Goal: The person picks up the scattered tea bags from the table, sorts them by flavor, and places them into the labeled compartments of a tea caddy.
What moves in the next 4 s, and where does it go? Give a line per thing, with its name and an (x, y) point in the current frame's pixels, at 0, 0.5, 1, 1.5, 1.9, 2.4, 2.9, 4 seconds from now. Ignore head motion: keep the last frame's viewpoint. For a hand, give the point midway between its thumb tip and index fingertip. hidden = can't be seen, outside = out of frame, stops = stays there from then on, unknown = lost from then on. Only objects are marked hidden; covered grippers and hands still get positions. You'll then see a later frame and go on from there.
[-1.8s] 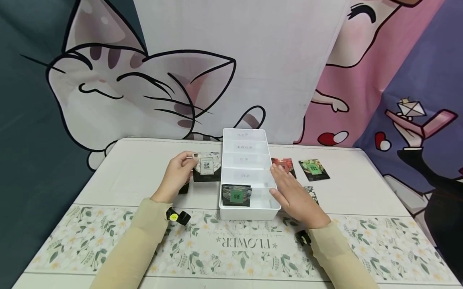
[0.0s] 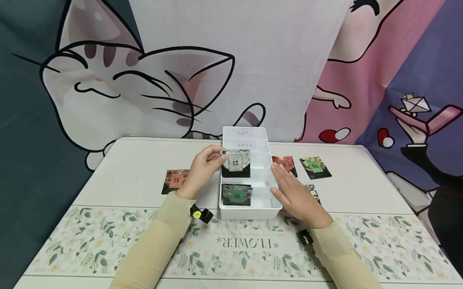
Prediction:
white and black tea bag: (236, 164) (238, 168) (237, 168) (237, 170) (237, 173) stops
left hand: (225, 154) (227, 159) (226, 163) (225, 163) (225, 164) (222, 163) (216, 157) (182, 151)

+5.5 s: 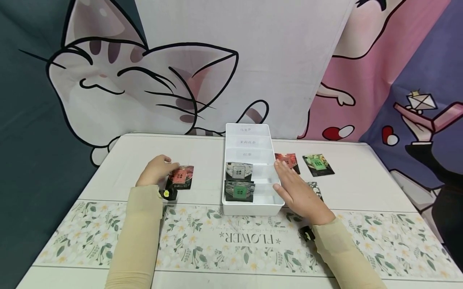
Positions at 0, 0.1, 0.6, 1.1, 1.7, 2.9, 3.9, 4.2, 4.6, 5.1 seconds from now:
red and black tea bag: (180, 177) (180, 177) (182, 177) (181, 177) (182, 175) (189, 166) (195, 162) (198, 161) (201, 159) (202, 157)
left hand: (172, 162) (173, 164) (175, 169) (177, 169) (176, 163) (182, 160) (187, 155) (190, 153) (192, 152) (194, 150)

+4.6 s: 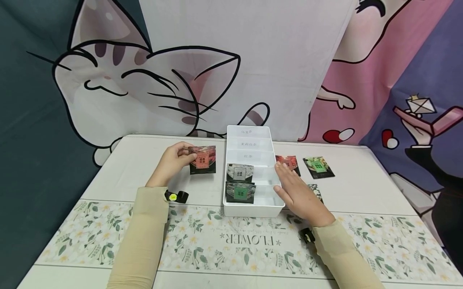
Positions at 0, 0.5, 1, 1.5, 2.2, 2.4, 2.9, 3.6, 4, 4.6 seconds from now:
red and black tea bag: (203, 160) (204, 158) (206, 155) (209, 153) (216, 145) (220, 145) (231, 142) (241, 149) stops
left hand: (193, 153) (196, 151) (196, 149) (199, 146) (206, 138) (210, 137) (221, 136) (233, 143) stops

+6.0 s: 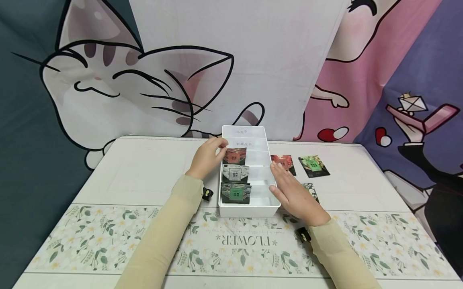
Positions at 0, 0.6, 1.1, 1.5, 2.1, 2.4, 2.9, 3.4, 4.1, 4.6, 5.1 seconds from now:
left hand: (225, 147) (218, 148) (218, 155) (220, 160) stops

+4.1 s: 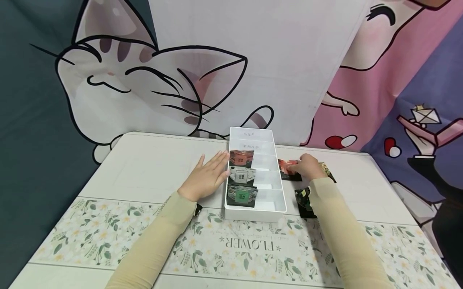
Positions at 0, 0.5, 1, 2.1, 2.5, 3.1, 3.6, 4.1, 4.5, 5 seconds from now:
red and black tea bag: (289, 169) (289, 169) (288, 170) (287, 170) (288, 167) (289, 161) (293, 155) (294, 149) (288, 144) (273, 142)
right hand: (295, 165) (293, 166) (292, 167) (294, 165) (296, 162) (298, 156) (304, 150) (305, 143) (299, 137) (283, 135)

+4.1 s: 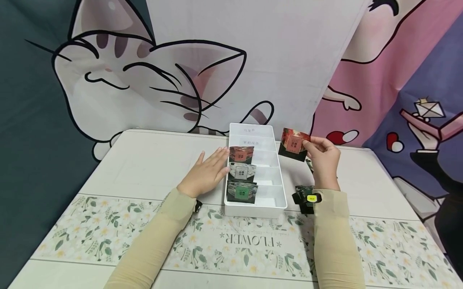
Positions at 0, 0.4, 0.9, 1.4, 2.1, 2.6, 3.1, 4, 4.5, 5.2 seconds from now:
red and black tea bag: (294, 144) (288, 139) (273, 138) (264, 137) (255, 147) (252, 150) (249, 152) (244, 155) stops
right hand: (306, 139) (299, 133) (283, 131) (275, 131) (262, 135) (255, 139) (256, 144) (254, 152) (254, 153) (257, 150)

